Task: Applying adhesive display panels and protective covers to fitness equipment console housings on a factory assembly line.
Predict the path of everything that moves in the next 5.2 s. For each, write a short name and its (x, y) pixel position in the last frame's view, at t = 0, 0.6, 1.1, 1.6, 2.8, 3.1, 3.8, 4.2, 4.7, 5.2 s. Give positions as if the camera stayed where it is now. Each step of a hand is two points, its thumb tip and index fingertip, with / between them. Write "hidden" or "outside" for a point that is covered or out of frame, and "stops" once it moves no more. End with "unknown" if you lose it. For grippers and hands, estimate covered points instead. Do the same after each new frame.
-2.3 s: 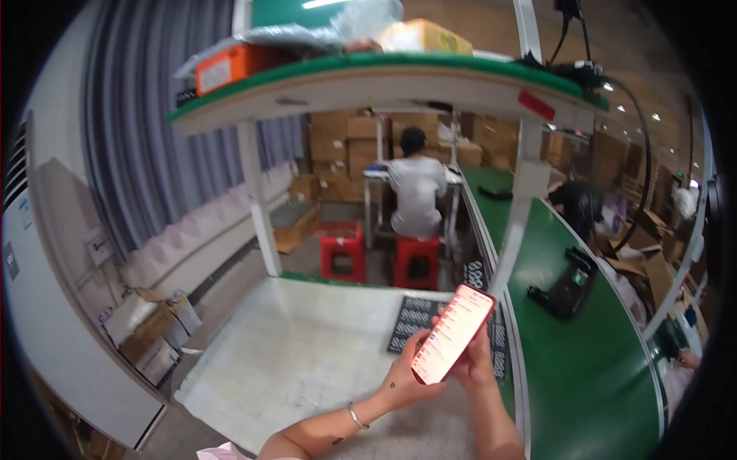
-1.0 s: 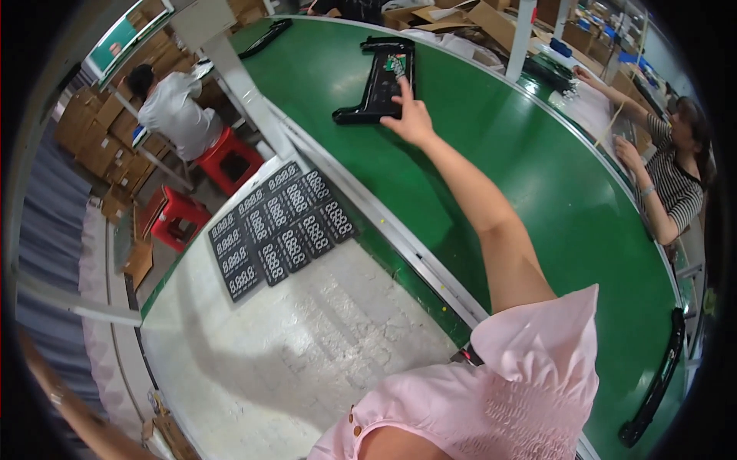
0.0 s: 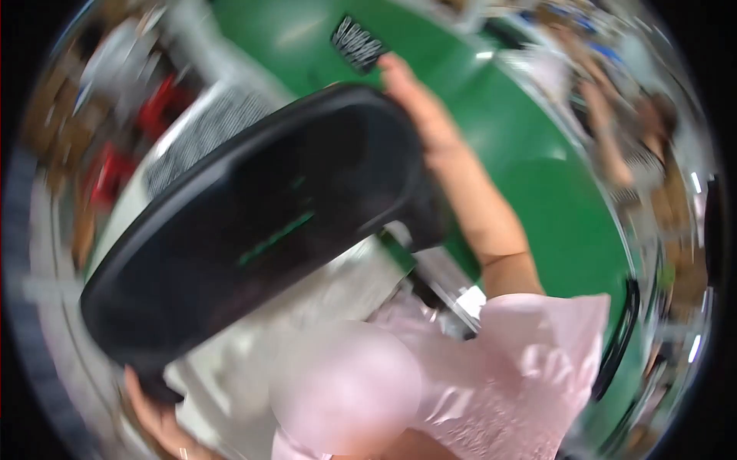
black console housing: (253, 219) (247, 303) (247, 303) (247, 303) (232, 322) (231, 321) (230, 319) stops
black digit display sticker: (358, 44) (304, 112) (313, 101) (274, 170) (267, 266) (267, 265) (268, 264) (269, 267) stops
left hand: (126, 370)/(130, 353) (430, 319)/(419, 279) (382, 252)/(361, 215) (320, 338)/(310, 320) (281, 321)/(201, 285) (280, 321)/(201, 282) (281, 320)/(204, 283) (282, 324)/(206, 282) (282, 328)/(204, 284) unknown
right hand: (388, 76)/(382, 61) (316, 150)/(333, 116) (350, 98)/(349, 81) (301, 159)/(296, 139) (279, 250)/(264, 232) (279, 248)/(264, 231) (280, 248)/(266, 231) (281, 251)/(265, 233) stops

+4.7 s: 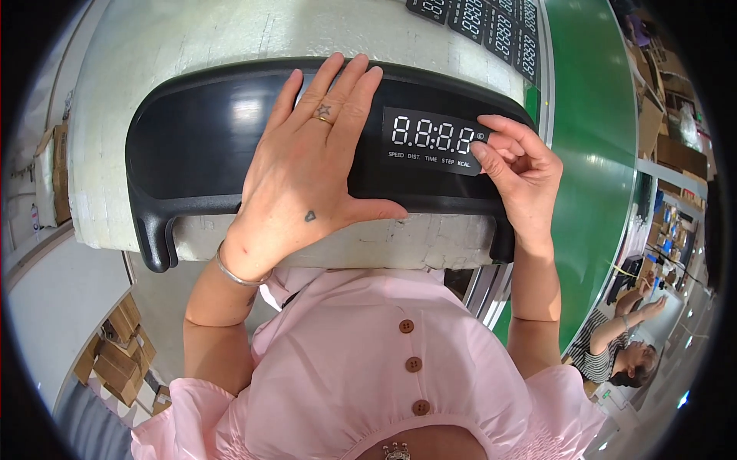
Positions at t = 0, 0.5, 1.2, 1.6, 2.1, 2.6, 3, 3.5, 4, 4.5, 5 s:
black console housing: (332, 135) (332, 135) (333, 136) (335, 136) (344, 135) (349, 135) (349, 134) (354, 131) (355, 131) (368, 131) (413, 41)
right hand: (472, 149)/(480, 116) (470, 151)/(478, 118) (472, 156)/(480, 122) (473, 156)/(483, 124) (472, 154)/(480, 123) (469, 153)/(475, 121) (466, 149)/(473, 120) (463, 145)/(481, 111) (484, 142)/(512, 118) (435, 171)/(471, 66) (634, 220)/(642, 143)

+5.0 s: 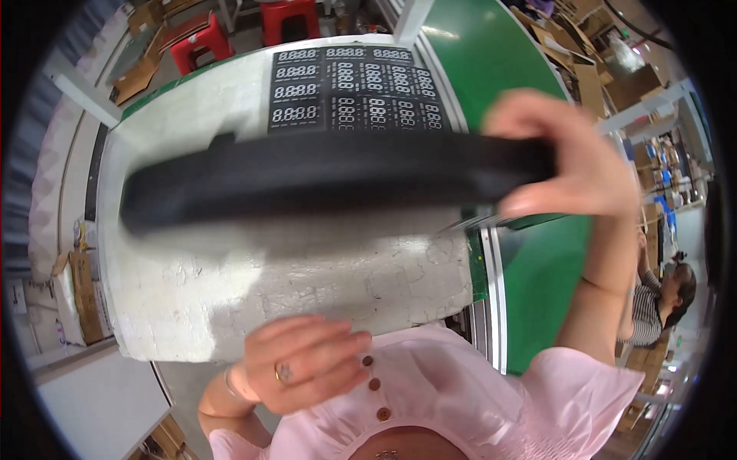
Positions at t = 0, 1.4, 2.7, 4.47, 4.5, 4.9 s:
black console housing: (334, 176) (606, 235) stops
black digit display sticker: hidden (441, 132) (375, 97) (338, 92) (338, 91) (357, 95)
sheet of display stickers: (383, 98) (383, 145) (359, 167) (353, 163) (355, 161) (364, 177)
left hand: (357, 347)/(353, 339) (374, 175)/(352, 162) (359, 85)/(373, 65) (320, 56)/(333, 60) (320, 55)/(332, 59) (335, 60)/(346, 65)
right hand: (517, 212)/(512, 151) (453, 136)/(467, 119) (411, 87)/(410, 59) (371, 78)/(373, 51) (370, 80)/(373, 52) (379, 80)/(385, 66)

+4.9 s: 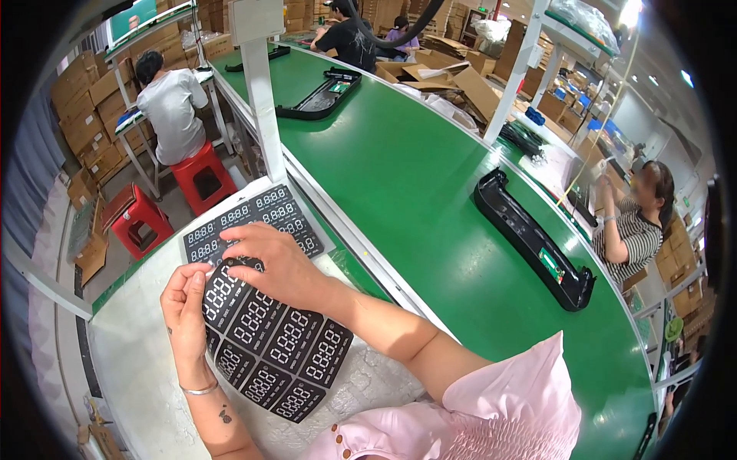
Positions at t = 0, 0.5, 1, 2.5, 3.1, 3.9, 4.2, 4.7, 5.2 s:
black console housing: (325, 95) (325, 95) (325, 95) (213, 301) (256, 388) (256, 388) (256, 388) (250, 396) (249, 396)
black digit display sticker: (227, 292) (255, 263) (360, 114) (511, 152) (320, 247) (297, 263) (284, 337) (287, 352) (288, 353)
sheet of display stickers: (274, 343) (248, 316) (257, 274) stops
left hand: (198, 271)/(209, 269) (185, 246)/(192, 243) (250, 225)/(247, 202) (118, 417)/(114, 392) (158, 452)/(144, 440) (433, 411)/(428, 393) (288, 402)/(245, 372) (299, 401)/(230, 355) (299, 400)/(230, 354)
right hand: (234, 272)/(232, 257) (286, 283)/(286, 275) (361, 135)/(368, 126) (476, 225)/(510, 180) (357, 259)/(348, 251) (324, 268)/(318, 251) (304, 321)/(290, 306) (301, 336)/(286, 325) (302, 336)/(287, 325)

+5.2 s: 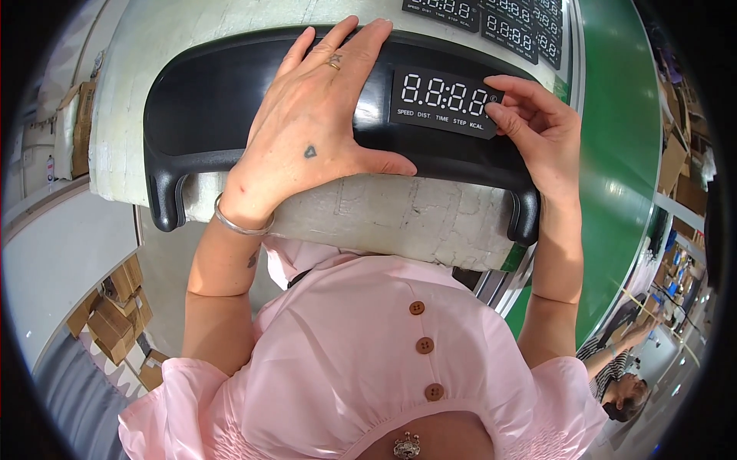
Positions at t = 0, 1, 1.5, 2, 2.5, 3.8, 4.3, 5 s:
black console housing: (343, 98) (350, 98) (354, 99) (359, 97) (373, 98) (375, 89) (382, 93) (379, 102)
black digit display sticker: (444, 101) (442, 106) (441, 106) (439, 107) (439, 109) (439, 107) (437, 111) (432, 113)
left hand: (396, 162)/(390, 27) (391, 154)/(381, 58) (390, 152)/(378, 82) (388, 152)/(382, 81) (387, 148)/(387, 83) (382, 147)/(391, 85) (378, 146)/(390, 85) (373, 174)/(391, 86)
right hand: (487, 108)/(486, 80) (485, 113)/(482, 84) (485, 115)/(481, 86) (481, 116)/(479, 89) (473, 113)/(482, 88) (480, 108)/(503, 93) (492, 107)/(530, 72) (471, 139)/(489, 60)

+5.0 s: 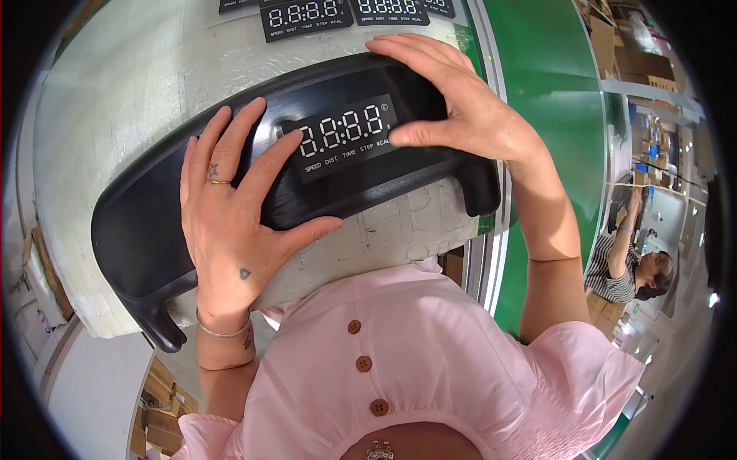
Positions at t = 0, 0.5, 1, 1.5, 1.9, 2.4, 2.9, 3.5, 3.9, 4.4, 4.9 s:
black console housing: (288, 155) (283, 160) (273, 170) (272, 179) (296, 182) (526, 85) (573, 75) (610, 115) stops
left hand: (316, 221)/(290, 135) (319, 223)/(307, 149) (317, 223)/(294, 173) (317, 218)/(291, 189) (337, 227)/(313, 206) (373, 185)/(354, 160) (288, 126)/(282, 91) outside outside outside outside
right hand: (394, 139)/(379, 49) (381, 99)/(381, 47) (368, 154)/(366, 44) (388, 147)/(334, 43) (298, 135)/(303, 90) unknown

